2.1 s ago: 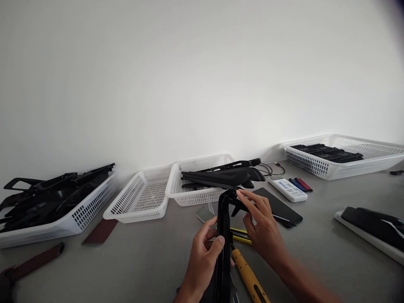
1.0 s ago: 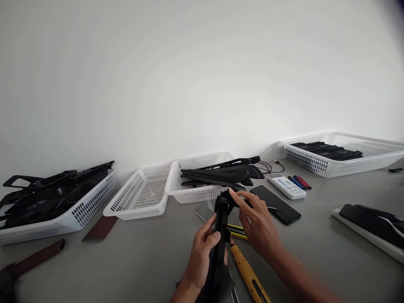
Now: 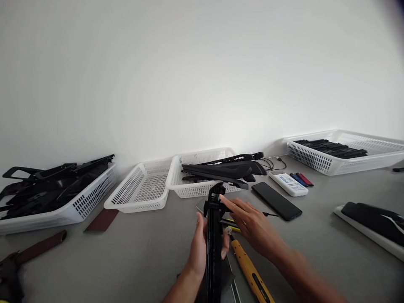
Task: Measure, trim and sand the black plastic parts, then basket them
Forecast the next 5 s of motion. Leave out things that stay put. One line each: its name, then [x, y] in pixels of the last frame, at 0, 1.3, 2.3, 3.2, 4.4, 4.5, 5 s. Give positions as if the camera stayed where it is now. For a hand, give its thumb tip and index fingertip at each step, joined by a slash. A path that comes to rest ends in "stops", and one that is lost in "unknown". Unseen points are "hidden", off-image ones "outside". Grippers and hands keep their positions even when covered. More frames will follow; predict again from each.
long black plastic part: [213, 251] [204, 251] [208, 247] [211, 253] stops
black caliper: [229, 208] [232, 201] [234, 202] [233, 202] stops
left hand: [201, 210]/[229, 218] [194, 211]/[223, 211] [205, 211]/[211, 239] [208, 214]/[213, 243] [208, 213]/[212, 242] stops
right hand: [236, 212]/[219, 195] [234, 205]/[237, 202] [232, 205]/[239, 203] [232, 206]/[238, 204] [232, 205]/[239, 205] [232, 205]/[239, 205] [233, 204]/[230, 199]

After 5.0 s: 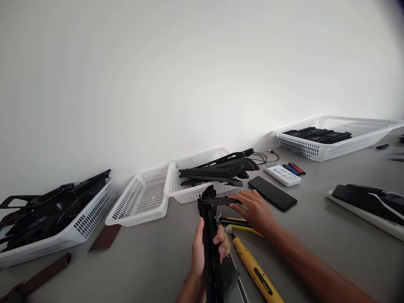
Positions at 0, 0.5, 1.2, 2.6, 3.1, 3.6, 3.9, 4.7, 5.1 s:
long black plastic part: [212, 254] [212, 254] [211, 251] [203, 248] [204, 249] [205, 249] [205, 249] [205, 249] [196, 257]
black caliper: [229, 200] [229, 200] [233, 193] [221, 212] [220, 214] [221, 214] [221, 214] [221, 214] [221, 226]
left hand: [203, 216]/[213, 242] [205, 216]/[213, 242] [202, 215]/[217, 220] [194, 208]/[203, 211] [191, 210]/[200, 210] unknown
right hand: [231, 203]/[228, 199] [230, 204]/[231, 200] [236, 198]/[237, 194] [224, 215]/[228, 213] [223, 217]/[224, 213] [221, 219]/[227, 214] [222, 219]/[228, 214] [223, 217]/[229, 213] [222, 233]/[228, 224]

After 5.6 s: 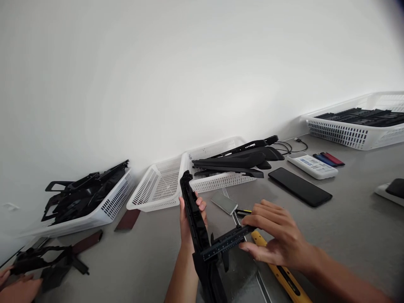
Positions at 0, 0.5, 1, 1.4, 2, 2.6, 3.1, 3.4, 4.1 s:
long black plastic part: [202, 249] [204, 249] [205, 247] [200, 242] [213, 217] [216, 225] stops
black caliper: [236, 236] [235, 241] [236, 233] [228, 265] [237, 209] [240, 207] stops
left hand: [182, 196]/[197, 195] [179, 198]/[195, 194] [186, 194]/[204, 191] [181, 197]/[198, 191] [209, 201]/[222, 198] [207, 202]/[219, 224] [210, 203]/[223, 225] stops
right hand: [242, 243]/[246, 230] [239, 249]/[245, 235] [238, 244]/[246, 229] [238, 282]/[244, 260] [237, 213]/[251, 216] [243, 210]/[248, 207] [244, 211]/[258, 210] [243, 212]/[256, 209] [244, 210]/[251, 206]

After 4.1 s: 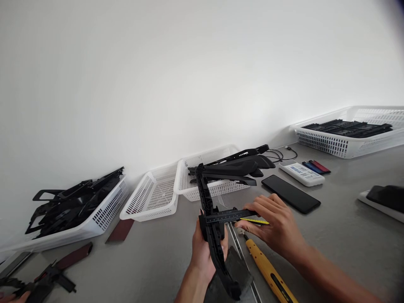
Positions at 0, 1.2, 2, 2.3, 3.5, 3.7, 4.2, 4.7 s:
long black plastic part: [212, 234] [213, 233] [213, 234] [213, 235] [213, 230] [213, 230] [206, 222] [209, 219]
black caliper: [235, 215] [236, 213] [236, 213] [236, 214] [236, 213] [236, 212] [243, 202] [247, 205]
left hand: [203, 210]/[219, 236] [206, 210]/[221, 234] [206, 210]/[221, 237] [206, 210]/[221, 238] [206, 210]/[221, 238] [207, 210]/[220, 232] [201, 208]/[214, 217] [204, 208]/[216, 208]
right hand: [238, 218]/[245, 214] [240, 214]/[245, 212] [241, 216]/[248, 214] [240, 217]/[249, 215] [238, 218]/[248, 215] [238, 217]/[247, 212] [247, 202]/[255, 202] [250, 210]/[253, 206]

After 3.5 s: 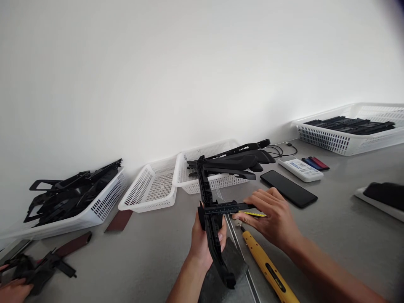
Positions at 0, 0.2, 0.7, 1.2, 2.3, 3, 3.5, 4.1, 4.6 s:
long black plastic part: [211, 222] [211, 221] [204, 214] [206, 212] [212, 219] [208, 227] [209, 234] [215, 244] [216, 245]
black caliper: [234, 206] [234, 205] [240, 196] [244, 199] [229, 195] stops
yellow and black utility knife: [254, 214] [254, 214] [254, 214] [254, 214] [239, 219] [242, 208] [235, 208] [240, 202] [239, 203]
left hand: [204, 202]/[218, 229] [205, 202]/[218, 224] [199, 200]/[211, 209] [202, 200]/[214, 201] [207, 204]/[214, 200] [208, 204]/[215, 199] [200, 202]/[206, 197] [211, 208]/[217, 215] [205, 205]/[218, 220]
right hand: [236, 210]/[245, 208] [236, 209]/[244, 205] [245, 195]/[252, 196] [247, 203]/[250, 200] [236, 206]/[233, 203] [249, 214]/[230, 195] [239, 205]/[230, 186] [237, 202]/[238, 204] [242, 206]/[234, 201]

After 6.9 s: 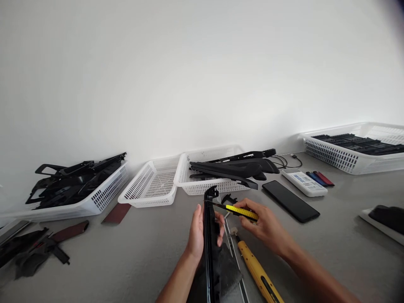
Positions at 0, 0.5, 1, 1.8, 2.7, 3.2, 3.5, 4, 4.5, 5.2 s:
long black plastic part: [211, 248] [212, 244] [215, 245] [214, 245] [212, 241] [211, 241] [211, 242] [210, 240] [208, 240] [218, 237]
yellow and black utility knife: [241, 211] [239, 213] [237, 214] [237, 212] [245, 209] [248, 211] [247, 210] [249, 208] [247, 213] [233, 221]
left hand: [202, 203]/[221, 221] [207, 207]/[213, 216] [207, 209]/[213, 215] [207, 209]/[213, 216] [208, 207]/[217, 202] [207, 206]/[216, 199] [207, 206]/[216, 199] [206, 206]/[216, 204] [204, 206]/[210, 206] [204, 201]/[213, 200]
right hand: [241, 217]/[233, 212] [238, 217]/[231, 212] [236, 218]/[230, 212] [238, 218]/[232, 212] [246, 215]/[240, 212] [249, 216]/[243, 212] [249, 216]/[242, 213] [250, 215]/[243, 211] [250, 219]/[241, 216] [232, 227]/[227, 222]

